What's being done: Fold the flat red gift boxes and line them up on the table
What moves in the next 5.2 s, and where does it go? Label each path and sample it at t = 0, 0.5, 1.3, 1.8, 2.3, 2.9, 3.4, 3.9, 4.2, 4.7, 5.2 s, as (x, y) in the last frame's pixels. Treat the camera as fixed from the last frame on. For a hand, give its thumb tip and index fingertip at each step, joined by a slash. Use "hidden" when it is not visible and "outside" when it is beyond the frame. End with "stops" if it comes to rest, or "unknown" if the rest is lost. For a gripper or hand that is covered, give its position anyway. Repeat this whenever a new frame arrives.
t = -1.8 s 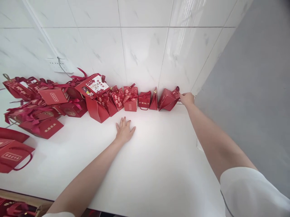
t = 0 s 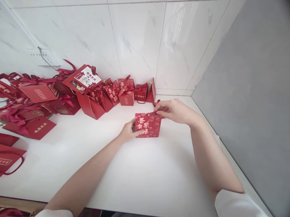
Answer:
red floral gift box with gold characters: (148, 125) (148, 125) (142, 123) (143, 122) (146, 127) (146, 127) (146, 127) (139, 116) (140, 116) (142, 115) (143, 115)
left hand: (145, 132)/(142, 119) (145, 132)/(142, 119) (132, 117)/(137, 116) (135, 120)/(136, 117) (141, 127)/(139, 119) (142, 128)/(141, 120) (142, 127)/(141, 120) (127, 115)/(135, 113) (129, 117)/(135, 114) (133, 119)/(132, 118) (135, 119)/(135, 116)
right hand: (160, 113)/(155, 115) (164, 116)/(159, 117) (157, 117)/(159, 117) (158, 114)/(159, 115) (160, 117)/(158, 116) (153, 116)/(149, 117) (147, 115)/(145, 117) (145, 120)/(145, 114) (150, 117)/(145, 114) (152, 117)/(154, 115) (148, 120)/(149, 110)

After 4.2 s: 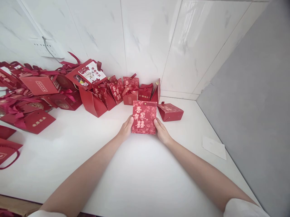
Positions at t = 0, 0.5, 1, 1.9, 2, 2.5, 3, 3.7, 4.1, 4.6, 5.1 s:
red floral gift box with gold characters: (145, 118) (147, 117) (147, 117) (148, 118) (148, 118) (146, 110) (143, 118) (143, 117) (147, 116) (150, 118) (149, 118)
left hand: (133, 117)/(139, 115) (137, 120)/(135, 118) (139, 120)/(139, 117) (140, 125)/(139, 116) (140, 125)/(139, 116) (140, 122)/(139, 117) unknown
right hand: (155, 119)/(149, 115) (157, 119)/(158, 117) (153, 122)/(154, 111) (151, 122)/(152, 118) (151, 122)/(152, 118) (155, 126)/(151, 122) (147, 133)/(148, 127) (151, 126)/(153, 132) (154, 126)/(155, 132) (155, 128)/(158, 134) (152, 129)/(156, 135)

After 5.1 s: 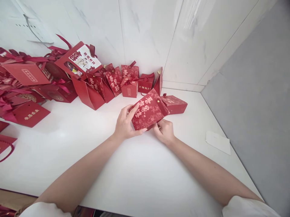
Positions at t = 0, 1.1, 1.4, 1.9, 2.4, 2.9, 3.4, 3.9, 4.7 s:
red floral gift box with gold characters: (149, 111) (144, 116) (147, 110) (151, 112) (146, 109) (148, 110) (148, 104) (141, 106) (145, 106)
left hand: (146, 129)/(139, 105) (138, 119)/(143, 110) (144, 125)/(140, 106) (147, 131)/(143, 108) (146, 125)/(139, 106) (148, 129)/(142, 108) (134, 110)/(139, 106) (126, 106)/(141, 107) (129, 107)/(145, 117)
right hand: (152, 123)/(156, 129) (149, 126)/(150, 105) (151, 121)/(147, 113) (155, 119)/(159, 124) (152, 119)/(155, 123) (153, 119)/(156, 126) (153, 115)/(155, 105) (148, 125)/(149, 106) (148, 122)/(152, 107)

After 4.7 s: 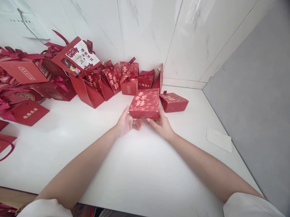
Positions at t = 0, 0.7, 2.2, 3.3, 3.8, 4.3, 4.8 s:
red floral gift box with gold characters: (145, 104) (144, 110) (146, 113) (142, 108) (144, 110) (146, 109) (146, 106)
left hand: (128, 105)/(145, 115) (131, 106)/(127, 99) (139, 111)/(141, 110) (132, 108)/(132, 109) (134, 112)/(134, 111) (135, 111)/(136, 109) (136, 110)/(136, 102)
right hand: (148, 120)/(152, 105) (150, 115)/(150, 110) (155, 112)/(155, 107) (152, 116)/(152, 117) (156, 113)/(155, 116) (157, 111)/(156, 114) (157, 111)/(156, 115)

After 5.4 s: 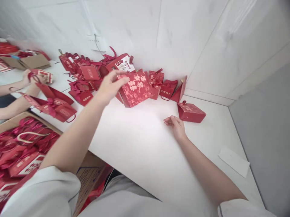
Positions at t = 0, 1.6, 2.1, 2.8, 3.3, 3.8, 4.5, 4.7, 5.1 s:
red floral gift box with ribbon tab: (191, 113) (191, 113) (191, 113) (191, 113) (185, 105) (162, 111) (165, 116) (165, 118) (162, 117)
right hand: (171, 115)/(165, 120) (168, 122)/(167, 124) (165, 121)/(164, 123) (168, 113)/(170, 108) (196, 102)/(196, 101) (173, 114)/(171, 112) (181, 110)/(179, 110) (185, 116)/(181, 114) (180, 118)/(181, 116)

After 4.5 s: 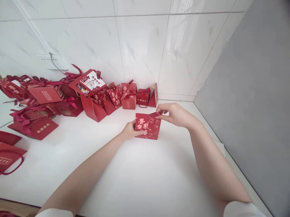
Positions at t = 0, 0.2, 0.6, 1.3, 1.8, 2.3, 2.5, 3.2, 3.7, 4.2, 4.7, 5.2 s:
red floral gift box with ribbon tab: (148, 126) (148, 128) (144, 128) (146, 132) (145, 131) (146, 131) (145, 131) (147, 132) (147, 131) (147, 132) stops
left hand: (146, 133)/(144, 122) (145, 133)/(145, 124) (140, 123)/(142, 122) (147, 125)/(144, 124) (145, 120)/(145, 120) (146, 120)/(144, 122) (145, 119)/(141, 123) (149, 123)/(147, 123) (149, 123)/(147, 125) (149, 123)/(145, 125) (148, 122)/(146, 118) (157, 128)/(157, 117)
right hand: (160, 116)/(158, 117) (164, 122)/(160, 120) (161, 125)/(161, 123) (149, 120)/(147, 122) (149, 117)/(146, 112) (151, 120)/(150, 122) (151, 118)/(149, 121) (146, 121)/(141, 111) (160, 121)/(160, 121) (163, 127)/(162, 125) (161, 134)/(164, 130) (151, 126)/(153, 128)

